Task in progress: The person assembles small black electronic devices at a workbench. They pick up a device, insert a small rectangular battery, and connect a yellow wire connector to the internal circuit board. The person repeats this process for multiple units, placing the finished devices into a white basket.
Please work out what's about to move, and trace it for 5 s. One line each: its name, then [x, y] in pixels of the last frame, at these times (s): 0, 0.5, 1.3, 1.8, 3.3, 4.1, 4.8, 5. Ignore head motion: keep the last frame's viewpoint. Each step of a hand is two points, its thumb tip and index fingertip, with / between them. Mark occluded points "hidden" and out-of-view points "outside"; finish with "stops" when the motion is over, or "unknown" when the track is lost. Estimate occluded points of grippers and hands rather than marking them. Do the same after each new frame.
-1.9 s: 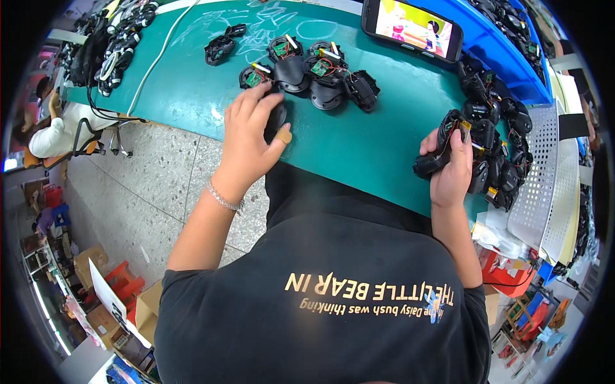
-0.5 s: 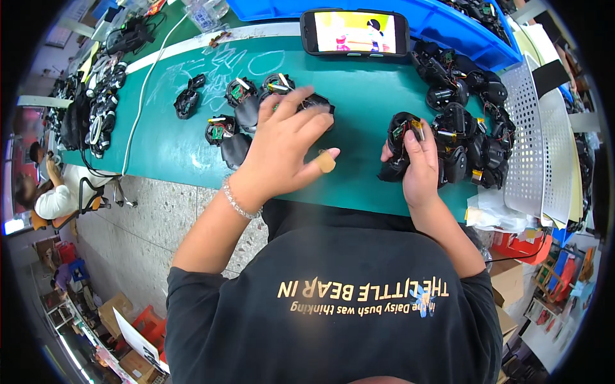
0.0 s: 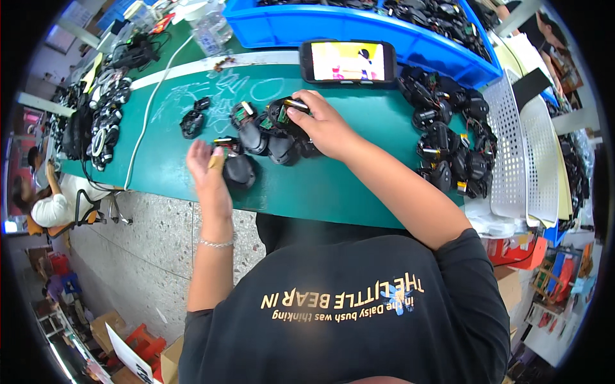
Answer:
black computer mouse with open shell: [234, 163] [261, 164] hidden hidden hidden hidden hidden hidden
black computer mouse with open shell: [249, 128] [245, 112] hidden hidden hidden hidden hidden hidden
black computer mouse with open shell: [288, 113] [259, 128] [275, 132] [272, 141] hidden hidden hidden hidden
black computer mouse with open shell: [437, 177] [437, 177] [437, 177] [437, 177] [437, 177] [437, 177] [425, 177] [420, 179]
left hand: [217, 147]/[196, 137] [241, 129]/[231, 115] [273, 148]/[248, 115] [275, 157]/[243, 125] [388, 352]/[413, 323] outside [412, 191]/[423, 156] [409, 198]/[423, 159]
right hand: [290, 110]/[291, 101] [248, 132]/[252, 106] [275, 136]/[281, 110] [274, 136]/[278, 115] [475, 88]/[481, 62] [415, 183]/[430, 157] [507, 157]/[508, 145] [508, 149]/[508, 145]

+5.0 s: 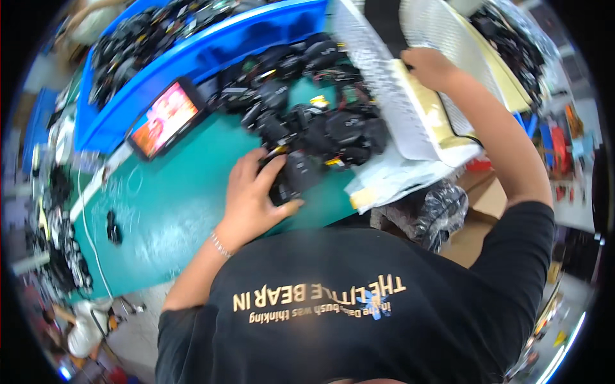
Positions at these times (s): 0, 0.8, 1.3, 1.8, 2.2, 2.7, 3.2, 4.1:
black computer mouse with open shell: [291, 178] [235, 188] [204, 205] [210, 202] [202, 212] [204, 206] [206, 204] [192, 212]
small silver battery with yellow tape: hidden [246, 168] [205, 180] [208, 180] [203, 186] [190, 186] [193, 178] [167, 185]
black foam adhesive strip: hidden hidden hidden [452, 13] [407, 43] [270, 162] [248, 184] [186, 190]
left hand: [292, 201]/[280, 159] [237, 209]/[218, 188] [208, 212]/[184, 185] [208, 196]/[198, 179] [171, 192]/[173, 185] [198, 189]/[180, 187] [193, 180]/[184, 182] [174, 189]/[162, 182]
right hand: [413, 68]/[411, 63] [410, 73]/[409, 66] [435, 40]/[432, 40] [461, 13]/[455, 11] unknown

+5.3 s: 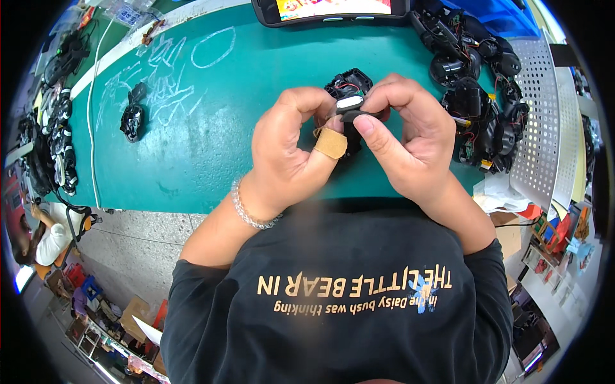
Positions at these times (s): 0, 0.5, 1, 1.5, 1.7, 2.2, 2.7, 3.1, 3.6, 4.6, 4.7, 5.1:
black computer mouse with open shell: [348, 98] [349, 97] [352, 96] [358, 112] [357, 108] [358, 123] [363, 151] [355, 145] [353, 136] [373, 127] [381, 126] [408, 130]
small silver battery with yellow tape: [350, 103] [351, 108] [349, 114] [347, 119] [346, 123] [355, 142] [361, 133] [388, 103] [412, 89] [433, 91] [435, 92] [443, 93]
black foam adhesive strip: [354, 115] [359, 116] [361, 118] [370, 121] [367, 125] [367, 148] [372, 138] [402, 100] hidden hidden hidden hidden
left hand: [338, 123]/[327, 105] [340, 124]/[332, 108] [337, 127]/[334, 114] [336, 127]/[335, 109] [342, 130]/[332, 111] [345, 146]/[345, 134] [345, 143]/[344, 134] [338, 99]/[334, 65] [365, 130]/[388, 93] [364, 130]/[383, 97] [376, 138]/[395, 109] [394, 135]/[383, 128]
right hand: [359, 122]/[366, 109] [359, 121]/[371, 106] [359, 121]/[376, 99] [365, 127]/[376, 98] [377, 124]/[381, 106] [370, 131]/[367, 118] [364, 146]/[374, 125] [391, 105]/[387, 89] [422, 90]/[403, 85] [440, 97]/[432, 82] [434, 99]/[427, 88] [409, 97]/[432, 77]

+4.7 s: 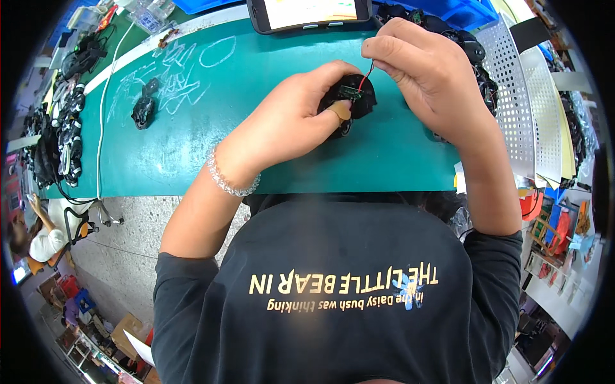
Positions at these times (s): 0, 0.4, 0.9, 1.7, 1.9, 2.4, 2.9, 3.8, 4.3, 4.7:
black computer mouse with open shell: [349, 99] [372, 99] [347, 68] [337, 45] [325, 47] [326, 54] [342, 67] [346, 80] stops
small silver battery with yellow tape: [379, 54] [386, 55] [377, 34] [371, 59] [364, 57] [352, 48] [350, 45] [345, 56] [341, 64] [343, 64]
left hand: [345, 108]/[360, 85] [359, 103]/[352, 101] [343, 68]/[336, 55] [315, 50]/[313, 31] [316, 50]/[312, 30] [329, 58]/[317, 47] [335, 62]/[338, 45] [326, 72]/[337, 62] [326, 81]/[339, 71] [334, 82]/[340, 65]
right hand: [381, 61]/[371, 51] [361, 64]/[375, 44] [360, 39]/[377, 25] [354, 65]/[373, 52] [344, 62]/[365, 50] [341, 56]/[352, 41] [346, 50]/[363, 41] [356, 55]/[364, 58] [347, 67]/[358, 68] [359, 76]/[368, 66]

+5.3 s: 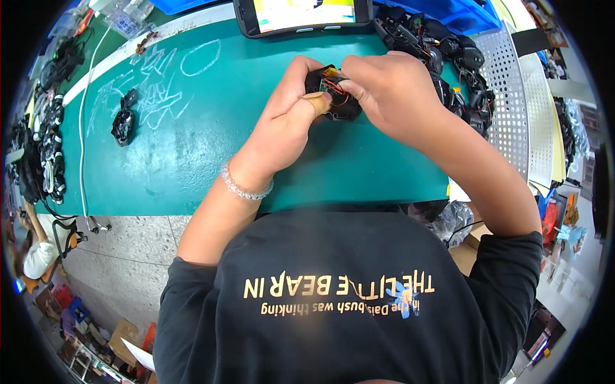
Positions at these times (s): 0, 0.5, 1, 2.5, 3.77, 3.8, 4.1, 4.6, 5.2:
black computer mouse with open shell: [332, 93] [345, 95] [355, 117] [282, 98] [182, 126] stops
small silver battery with yellow tape: [334, 74] [351, 90] [356, 125] [272, 88] hidden hidden hidden hidden hidden
black computer mouse with open shell: hidden hidden hidden [437, 50] [480, 81] [477, 89] [408, 98] [330, 90] [330, 107]
left hand: [326, 94]/[328, 79] [334, 104]/[339, 72] [327, 125]/[348, 93] [265, 99]/[258, 64] [293, 87]/[300, 48] [318, 65]/[330, 35] [346, 78]/[387, 71] [347, 108]/[339, 55] [334, 106]/[331, 87]
right hand: [345, 85]/[355, 77] [363, 104]/[361, 80] [364, 144]/[370, 106] [423, 48]/[432, 32] [513, 125]/[504, 53] [513, 144]/[500, 59] [416, 146]/[464, 108] [365, 115]/[368, 94] [353, 103]/[353, 86]

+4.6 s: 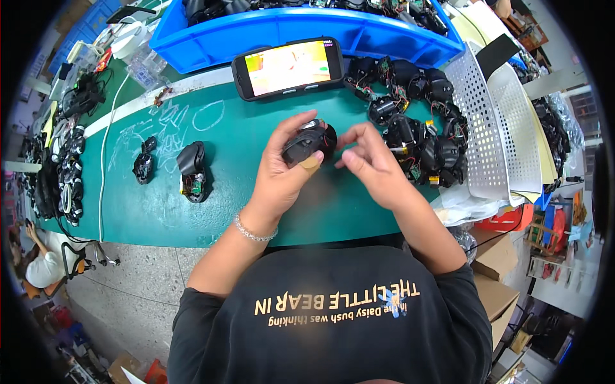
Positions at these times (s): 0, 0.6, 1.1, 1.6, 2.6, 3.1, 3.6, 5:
black computer mouse with open shell: [308, 143] [310, 157] [327, 189] [328, 175] [323, 172] stops
left hand: [323, 156]/[314, 113] [313, 156]/[312, 140] [293, 130]/[302, 117] [308, 126]/[304, 121] [294, 126]/[290, 118] [297, 125]/[291, 122] [297, 124]/[293, 122] [292, 123]/[289, 115]
right hand: [340, 160]/[344, 142] [330, 151]/[329, 137] [308, 140]/[298, 124] [499, 126]/[501, 116] [480, 131]/[480, 128] [481, 129]/[480, 127] [479, 130]/[478, 128] [515, 99]/[511, 92]

